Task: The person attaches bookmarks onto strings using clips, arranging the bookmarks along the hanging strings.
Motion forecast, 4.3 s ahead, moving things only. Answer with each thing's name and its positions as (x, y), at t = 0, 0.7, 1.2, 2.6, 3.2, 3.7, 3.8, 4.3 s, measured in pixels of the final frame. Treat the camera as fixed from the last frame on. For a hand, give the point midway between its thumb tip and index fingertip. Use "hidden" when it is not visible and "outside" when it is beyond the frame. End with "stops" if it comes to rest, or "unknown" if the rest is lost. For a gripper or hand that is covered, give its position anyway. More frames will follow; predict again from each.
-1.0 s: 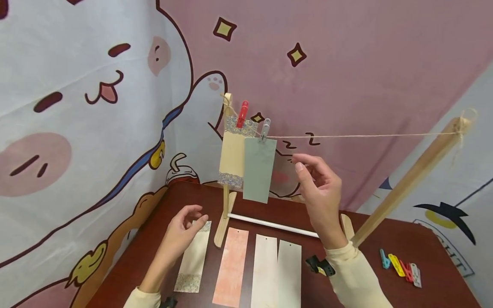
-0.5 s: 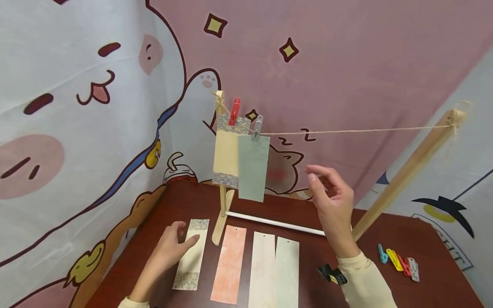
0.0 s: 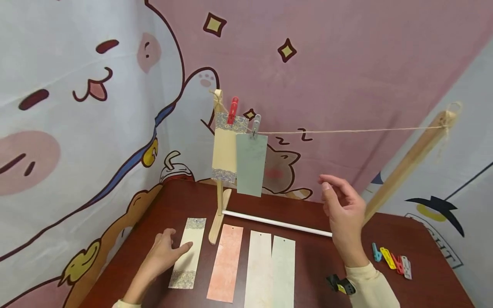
left hand: (189, 240) (186, 249) (188, 253) (187, 256) stops
right hand: (330, 182) (345, 196) (351, 206) (367, 225) (376, 229) (379, 237) (380, 239) (389, 249)

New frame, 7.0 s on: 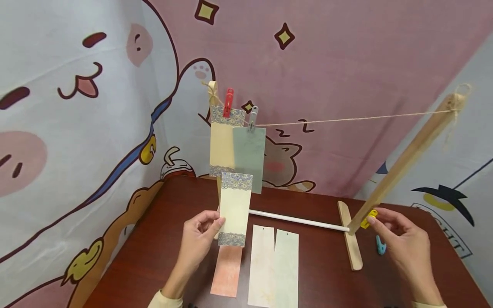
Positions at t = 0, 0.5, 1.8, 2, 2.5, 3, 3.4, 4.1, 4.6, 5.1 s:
cream bookmark with patterned ends: (234, 210) (239, 206) (262, 187) (260, 185) (262, 183) (266, 180) (268, 176) (270, 173) (271, 170) (272, 169)
yellow clip: (369, 219) (361, 211) (334, 177) (326, 169) (313, 152) (307, 136) (299, 128) (289, 116) (283, 120) (281, 125)
left hand: (229, 221) (235, 216) (252, 197) (252, 194) (253, 191) (257, 188) (260, 185) (262, 181) (263, 179) (264, 178)
right hand: (380, 215) (374, 206) (347, 172) (339, 164) (326, 146) (320, 130) (313, 120) (301, 106) (292, 110) (288, 116)

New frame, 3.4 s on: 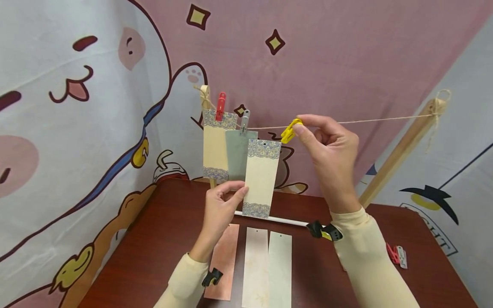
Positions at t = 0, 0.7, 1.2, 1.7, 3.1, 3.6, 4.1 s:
cream bookmark with patterned ends: (260, 179) (263, 175) (265, 172) (267, 171) (274, 168) stops
yellow clip: (290, 131) (281, 119) (276, 124) (275, 128) (278, 130) stops
left hand: (253, 188) (255, 183) (256, 181) (257, 180) (237, 209) (230, 221) (223, 236)
right hand: (304, 123) (292, 109) (283, 113) (279, 119) (289, 135) (294, 161) (308, 179)

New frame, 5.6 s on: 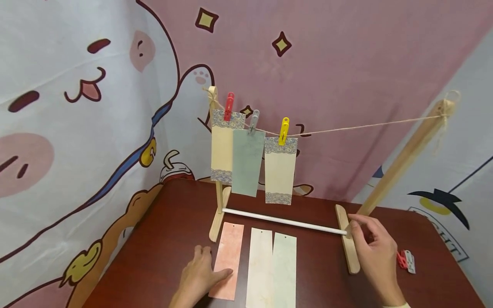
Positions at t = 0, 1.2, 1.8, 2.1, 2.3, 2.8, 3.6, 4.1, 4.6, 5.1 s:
right hand: (358, 220) (377, 242) (379, 249) (382, 251) (381, 254) (380, 259) (387, 248) (381, 253) (384, 246) (383, 244)

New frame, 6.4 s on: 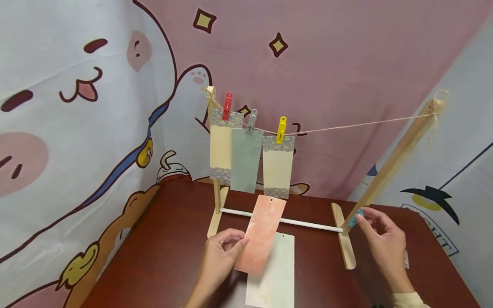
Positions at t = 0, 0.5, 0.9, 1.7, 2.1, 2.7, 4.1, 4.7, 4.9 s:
salmon pink bookmark: (261, 235) (276, 227) (284, 219) (294, 204) (295, 199) (298, 194) (301, 184) stops
blue clip: (356, 218) (349, 209) (348, 193) (345, 171) (337, 163) (334, 153) (315, 125) (313, 126) (312, 128)
left hand: (254, 241) (268, 232) (275, 225) (285, 212) (287, 207) (290, 201) (293, 190) stops
right hand: (367, 214) (360, 203) (361, 189) (358, 165) (350, 157) (346, 146) (327, 117) (323, 116) (322, 118)

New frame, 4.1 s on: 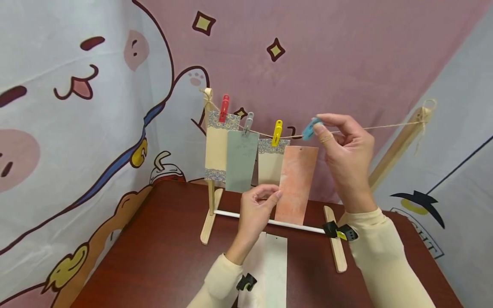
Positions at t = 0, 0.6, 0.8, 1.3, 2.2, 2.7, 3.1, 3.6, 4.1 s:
salmon pink bookmark: (296, 186) (296, 183) (295, 183) (298, 178) (300, 173) stops
left hand: (287, 192) (288, 189) (288, 189) (290, 186) (270, 204) (257, 226) (256, 238) (251, 249) (250, 258)
right hand: (322, 121) (318, 120) (317, 122) (312, 126) (318, 139) (322, 159) (329, 170) (334, 185) (340, 204)

